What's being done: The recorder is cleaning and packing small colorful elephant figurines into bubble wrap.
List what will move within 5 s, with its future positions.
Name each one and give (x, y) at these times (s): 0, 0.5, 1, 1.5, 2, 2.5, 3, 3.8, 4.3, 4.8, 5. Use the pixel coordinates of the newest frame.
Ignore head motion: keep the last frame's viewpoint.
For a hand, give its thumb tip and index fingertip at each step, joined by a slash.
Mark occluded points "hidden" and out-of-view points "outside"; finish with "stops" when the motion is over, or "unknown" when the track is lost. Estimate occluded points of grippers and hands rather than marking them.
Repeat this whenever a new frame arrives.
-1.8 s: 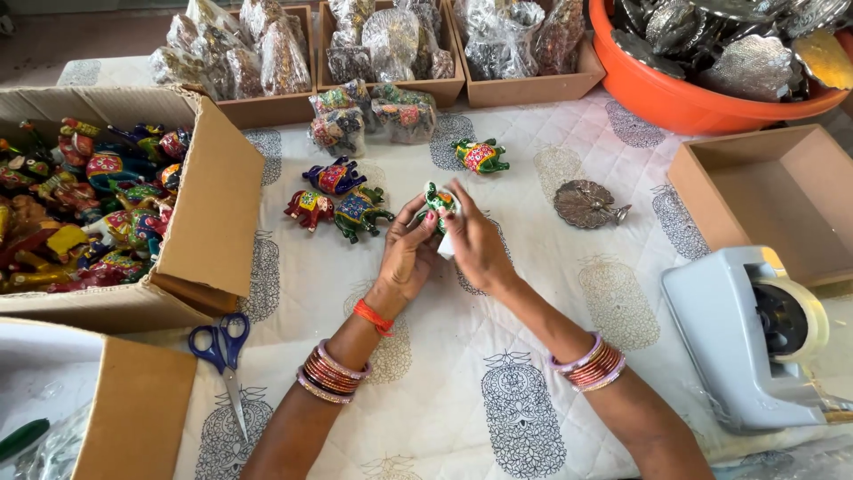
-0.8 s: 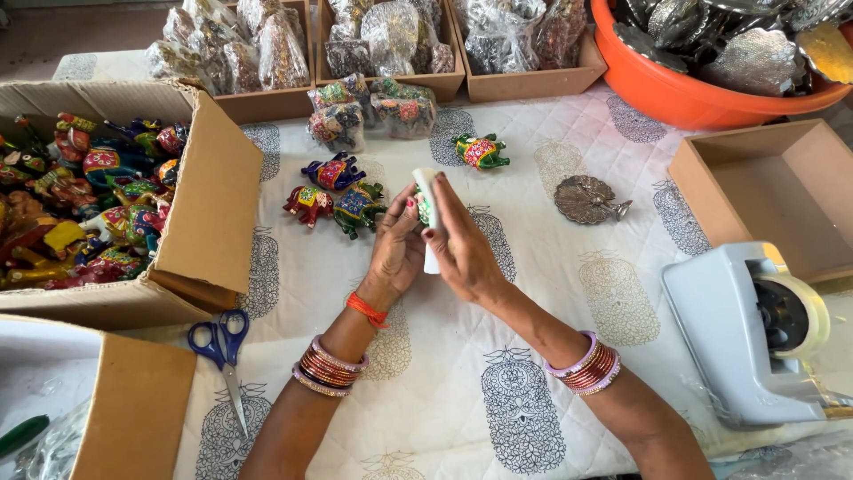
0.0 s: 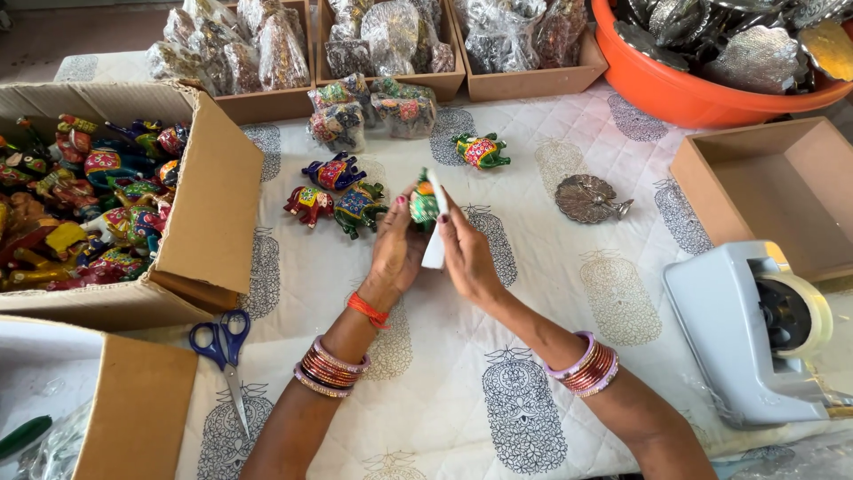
green painted elephant figurine: (422, 205) (423, 202) (430, 204) (413, 206) (415, 217) (414, 218) (432, 208) (410, 239) (404, 212) (481, 295) (524, 291)
white wiping cloth: (436, 221) (438, 221) (447, 224) (421, 212) (428, 213) (423, 217) (453, 238) (433, 223) (438, 228) (498, 200) (500, 202)
left hand: (404, 198)/(420, 181) (403, 199)/(417, 193) (423, 207)/(418, 196) (414, 215)/(409, 197) (425, 219)/(421, 199) (424, 220)/(421, 197) (423, 215)/(422, 194) (403, 210)/(432, 212) (388, 200)/(421, 188) (488, 270)/(512, 268) (520, 298)/(527, 281)
right hand: (443, 220)/(444, 191) (445, 221)/(444, 196) (458, 221)/(454, 197) (433, 236)/(416, 204) (436, 231)/(424, 200) (432, 231)/(424, 196) (467, 206)/(451, 198) (426, 241)/(412, 207) (422, 250)/(403, 216) (519, 182)/(520, 161) (521, 177)/(545, 150)

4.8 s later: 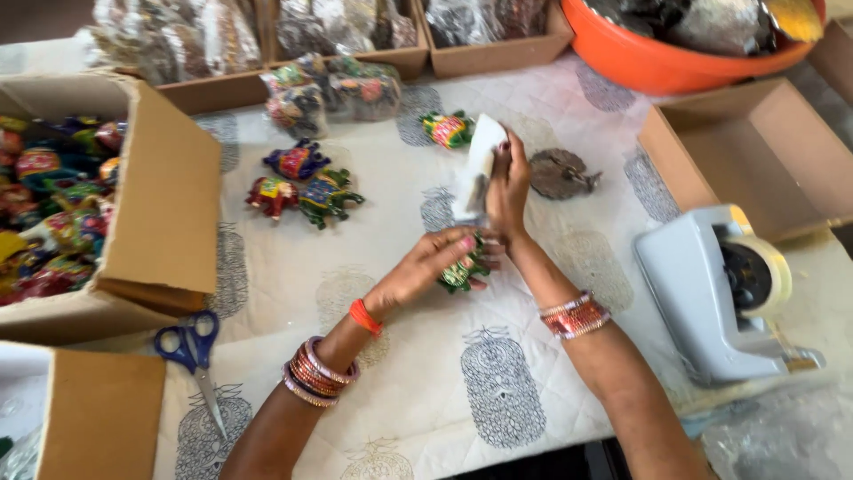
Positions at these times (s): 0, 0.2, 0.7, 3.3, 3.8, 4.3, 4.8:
green painted elephant figurine: (461, 267) (492, 263) (481, 270) (437, 248) stops
white wiping cloth: (478, 167) (484, 169) (561, 194) outside stops
left hand: (469, 240)/(495, 237) (503, 268)/(510, 250) (498, 260)/(501, 234) unknown
right hand: (500, 147)/(501, 125) (502, 141)/(526, 111) (555, 207)/(540, 183) outside outside/(725, 471) outside outside

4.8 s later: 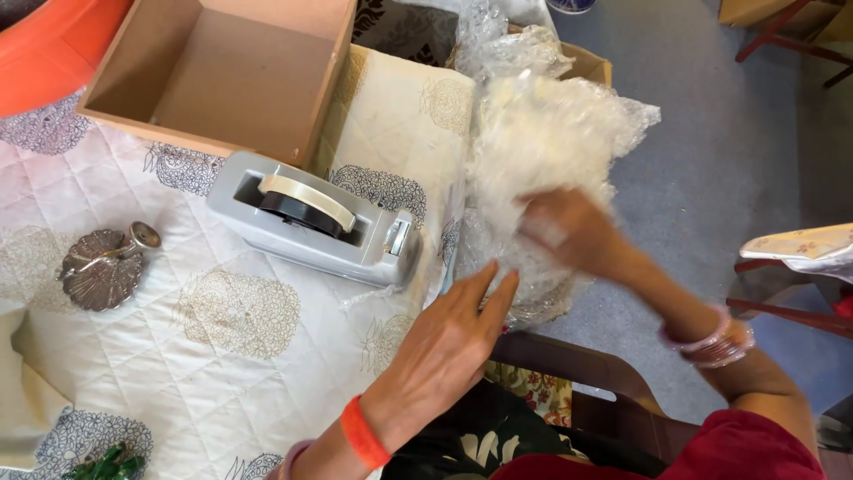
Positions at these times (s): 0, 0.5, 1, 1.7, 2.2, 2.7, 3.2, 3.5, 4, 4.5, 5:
crumpled bubble wrap sheet: (540, 187) (538, 176) (654, 37) (497, 26) (213, 54) (19, 283) outside outside outside outside outside
left hand: (474, 328)/(506, 277) (507, 263)/(516, 213) (491, 255)/(484, 212) (503, 256)/(500, 199) (162, 156)/(168, 130) outside outside outside outside outside outside
right hand: (517, 237)/(520, 228) (554, 253)/(540, 245) (693, 35)/(687, 43) outside outside outside outside outside outside outside outside

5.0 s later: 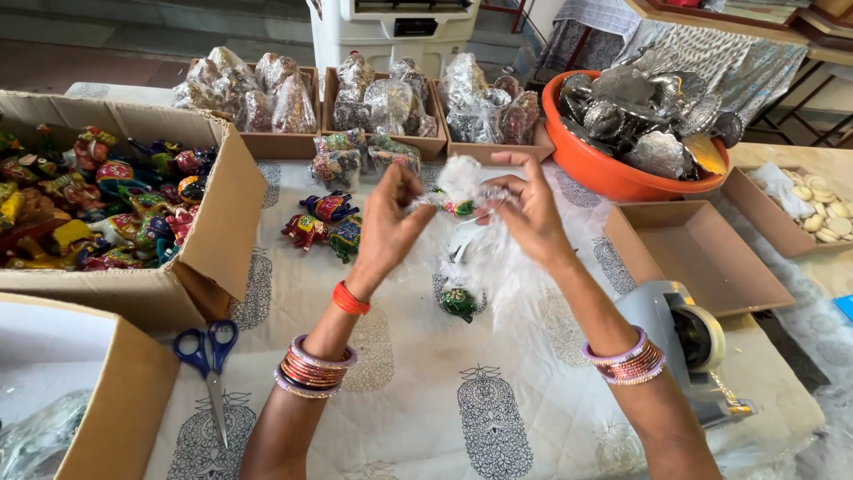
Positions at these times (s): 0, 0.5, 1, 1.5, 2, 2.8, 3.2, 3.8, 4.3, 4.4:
crumpled bubble wrap sheet: (490, 247) (496, 212) (471, 227) (465, 217) (420, 224) (434, 211) (462, 221) (471, 212) (488, 204) (495, 205)
left hand: (428, 208)/(417, 195) (394, 191)/(391, 198) (460, 224)/(453, 212) (431, 203)/(428, 212) (402, 183)/(416, 184) (372, 176)/(388, 176) (421, 188)/(431, 194) (464, 221)/(452, 174) (430, 213)/(435, 195) (439, 213)/(442, 199)
right hand: (484, 202)/(496, 159) (531, 168)/(519, 156) (505, 180)/(508, 174) (543, 169)/(541, 161) (472, 252)/(459, 245) (527, 204)/(541, 181) (538, 211)/(557, 172) (490, 228)/(488, 210) (530, 185)/(529, 179) (540, 175)/(537, 170)

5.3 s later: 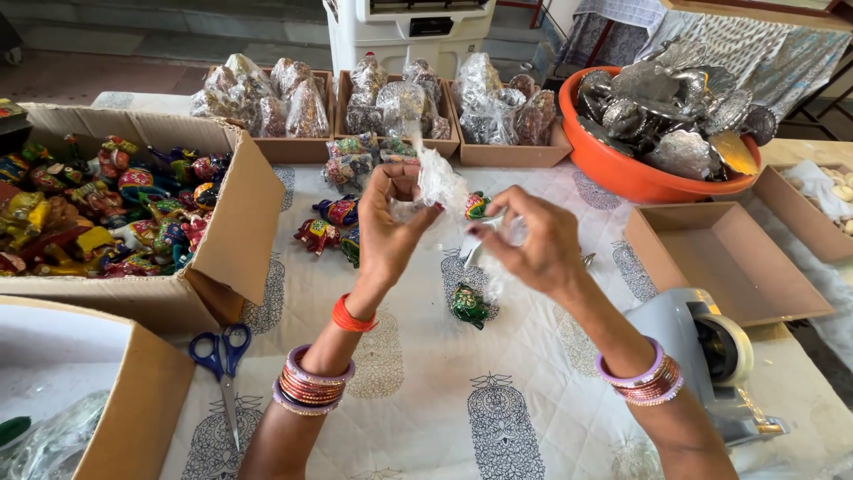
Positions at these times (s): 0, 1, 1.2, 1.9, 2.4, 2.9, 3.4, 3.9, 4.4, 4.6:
crumpled bubble wrap sheet: (453, 207) (453, 216) (443, 193) (485, 199) (472, 214) (444, 191) (434, 194) (487, 195) (467, 220) (476, 227)
left hand: (441, 206)/(421, 174) (390, 198)/(386, 163) (398, 195)/(392, 164) (384, 194)/(390, 160) (366, 178)/(368, 150) (417, 196)/(389, 124) (392, 181)/(341, 160) (420, 218)/(410, 228) (383, 176)/(388, 166) (406, 191)/(410, 192)
right hand: (483, 220)/(488, 218) (463, 213)/(467, 199) (444, 209)/(462, 165) (519, 157)/(523, 141) (523, 160)/(517, 148) (480, 183)/(494, 164) (477, 179)/(491, 166) (523, 150)/(544, 123) (514, 217)/(488, 211) (507, 232)/(476, 214)

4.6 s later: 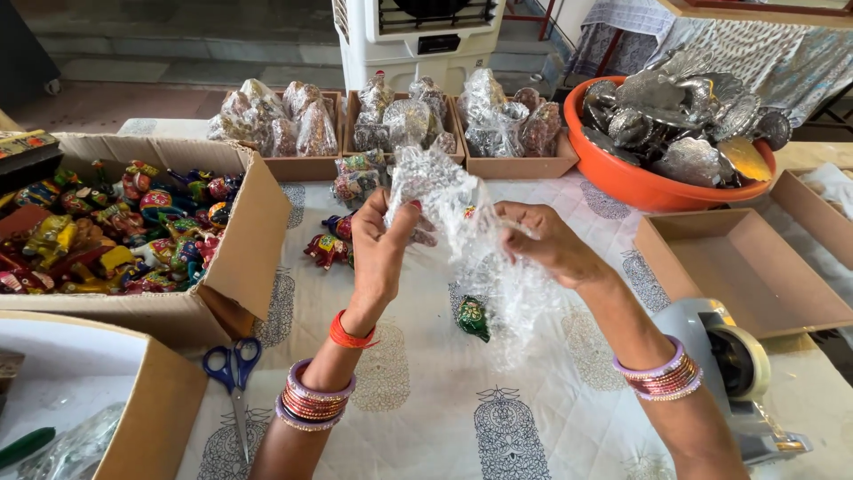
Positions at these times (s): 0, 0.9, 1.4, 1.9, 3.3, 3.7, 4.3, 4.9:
crumpled bubble wrap sheet: (480, 240) (486, 251) (493, 259) (511, 258) hidden (443, 338) (492, 287) (485, 311)
left hand: (411, 206)/(415, 207) (421, 197)/(427, 207) (396, 190)/(399, 205) (403, 190)/(404, 199) unknown
right hand: (510, 244)/(480, 227) (530, 207)/(533, 206) (558, 207)/(560, 209) (591, 217)/(583, 225) outside outside (490, 330)/(512, 275) (497, 290)/(481, 276)

